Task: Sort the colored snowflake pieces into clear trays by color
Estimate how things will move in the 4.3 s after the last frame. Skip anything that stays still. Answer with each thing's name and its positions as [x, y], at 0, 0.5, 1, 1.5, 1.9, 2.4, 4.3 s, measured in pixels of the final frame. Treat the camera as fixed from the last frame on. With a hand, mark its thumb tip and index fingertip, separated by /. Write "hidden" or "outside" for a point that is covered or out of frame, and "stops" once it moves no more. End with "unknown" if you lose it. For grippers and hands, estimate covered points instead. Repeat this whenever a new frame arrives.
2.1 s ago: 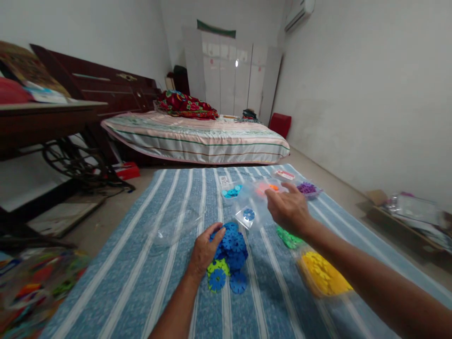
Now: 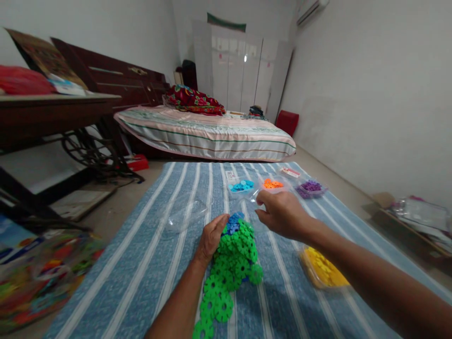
clear plastic tray (green pieces): [256, 202] [289, 205] [287, 220] stops
clear plastic tray (yellow pieces): [325, 268] [325, 268] [325, 268] [325, 263] [270, 236] [246, 211] [297, 238]
left hand: [226, 216]/[231, 217] [232, 220]/[232, 219] [231, 222]/[230, 220] [232, 222]/[231, 221] [230, 218]/[232, 221] [219, 214]/[227, 221] [225, 221]/[221, 215]
right hand: [261, 208]/[260, 203] [309, 200]/[314, 204] [324, 209]/[331, 218] [339, 247]/[343, 253] [288, 215]/[283, 206] [261, 199]/[258, 199] [278, 190]/[279, 190]

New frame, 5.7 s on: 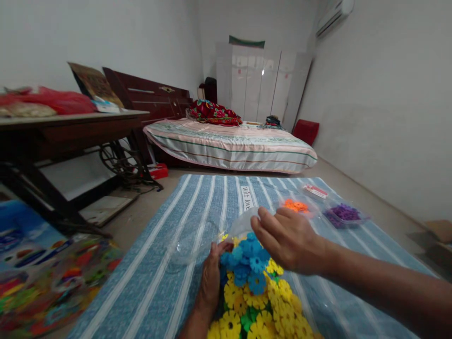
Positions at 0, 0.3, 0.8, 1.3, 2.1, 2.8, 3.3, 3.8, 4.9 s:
clear plastic tray (light blue pieces): [246, 229] [257, 204] [250, 211] stops
clear plastic tray (orange pieces): [295, 207] [294, 207] [293, 206] [291, 196] [265, 230] [293, 194] [294, 204] stops
clear plastic tray (purple pieces): [344, 216] [344, 216] [344, 216] [344, 216] [344, 216] [344, 216] [341, 211] [344, 206] [264, 237]
right hand: [261, 235]/[252, 223] [274, 186]/[271, 187] [287, 190]/[292, 189] [305, 183]/[307, 180] [274, 231]/[270, 231] [310, 187]/[312, 186] [353, 206]/[357, 209] [361, 209]/[363, 209] [294, 235]/[295, 245]

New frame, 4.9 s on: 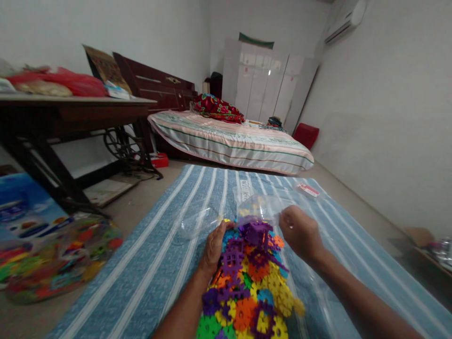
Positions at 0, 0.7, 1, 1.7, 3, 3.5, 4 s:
clear plastic tray (light blue pieces): [248, 200] [248, 200] [248, 200] hidden [258, 193] stops
clear plastic tray (purple pieces): [260, 215] [316, 195] [343, 224] stops
left hand: [223, 222]/[235, 226] [229, 221]/[235, 225] [233, 223]/[236, 225] [234, 230]/[234, 229] [243, 229]/[240, 224] [261, 234]/[255, 226] [270, 232]/[266, 230]
right hand: [284, 217]/[285, 225] [331, 198]/[339, 199] unknown

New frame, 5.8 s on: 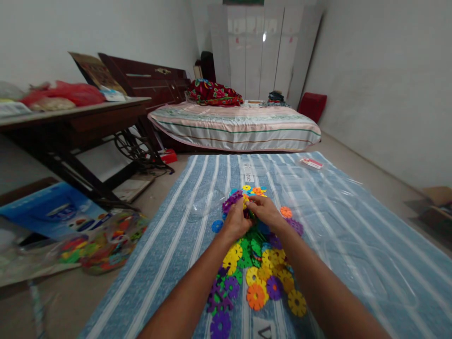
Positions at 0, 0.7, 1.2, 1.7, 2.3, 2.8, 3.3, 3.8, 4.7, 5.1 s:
pile of colored snowflake pieces: [254, 254] [252, 251] [253, 254] [252, 251] [252, 246] [251, 247] [252, 244] [252, 248] [251, 243] [251, 244]
left hand: [254, 223]/[252, 201] [248, 257]/[247, 220] [255, 233]/[255, 211] [259, 209]/[258, 189] [259, 200]/[249, 198] [251, 215]/[255, 211] [234, 288]/[231, 248] [239, 245]/[240, 219] [240, 232]/[237, 211] [251, 227]/[252, 205]
right hand: [247, 204]/[244, 204] [287, 278]/[270, 247] [264, 227]/[259, 211] [256, 221]/[252, 215] [272, 212]/[280, 212] [255, 210]/[252, 201] [249, 197]/[254, 197] [240, 214]/[239, 207] [254, 252]/[246, 235] [278, 265]/[273, 235]

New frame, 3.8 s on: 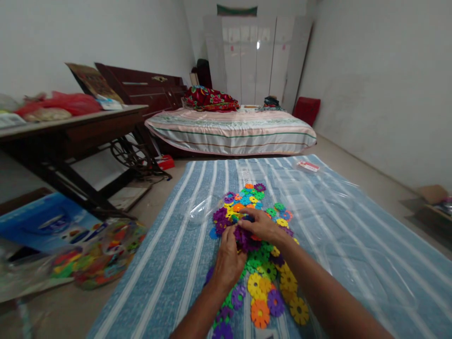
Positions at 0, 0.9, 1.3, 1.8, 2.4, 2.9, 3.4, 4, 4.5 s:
pile of colored snowflake pieces: [253, 254] [251, 250] [252, 250] [252, 257] [251, 255] [251, 249] [254, 233] stops
left hand: [239, 252]/[240, 226] [240, 239]/[236, 218] [251, 233]/[251, 211] [239, 260]/[239, 237] [230, 315]/[230, 279] [244, 267]/[246, 241] [254, 281]/[253, 253] [266, 274]/[274, 259] [304, 308]/[303, 285]
right hand: [239, 220]/[238, 213] [255, 259]/[246, 242] [279, 272]/[274, 241] [255, 224]/[253, 205] [266, 236]/[264, 226] [282, 312]/[285, 270] [271, 267]/[269, 240] [325, 272]/[316, 256] [330, 258]/[322, 249]

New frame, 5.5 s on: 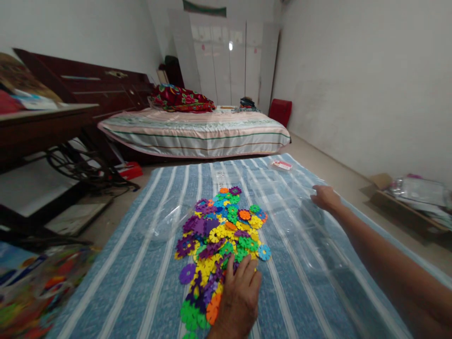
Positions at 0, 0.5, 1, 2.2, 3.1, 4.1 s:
clear plastic tray (yellow pieces): [321, 256] [321, 256] [321, 256] [320, 247] [319, 253] [318, 262]
left hand: [257, 281]/[262, 278] [261, 279]/[263, 272] [283, 231]/[281, 216] [276, 268]/[280, 257] [223, 245]/[229, 241] [203, 237]/[206, 234]
right hand: [315, 195]/[313, 191] [321, 195]/[317, 196] [330, 193]/[326, 190] [307, 219]/[300, 221] [311, 226]/[304, 230] unknown

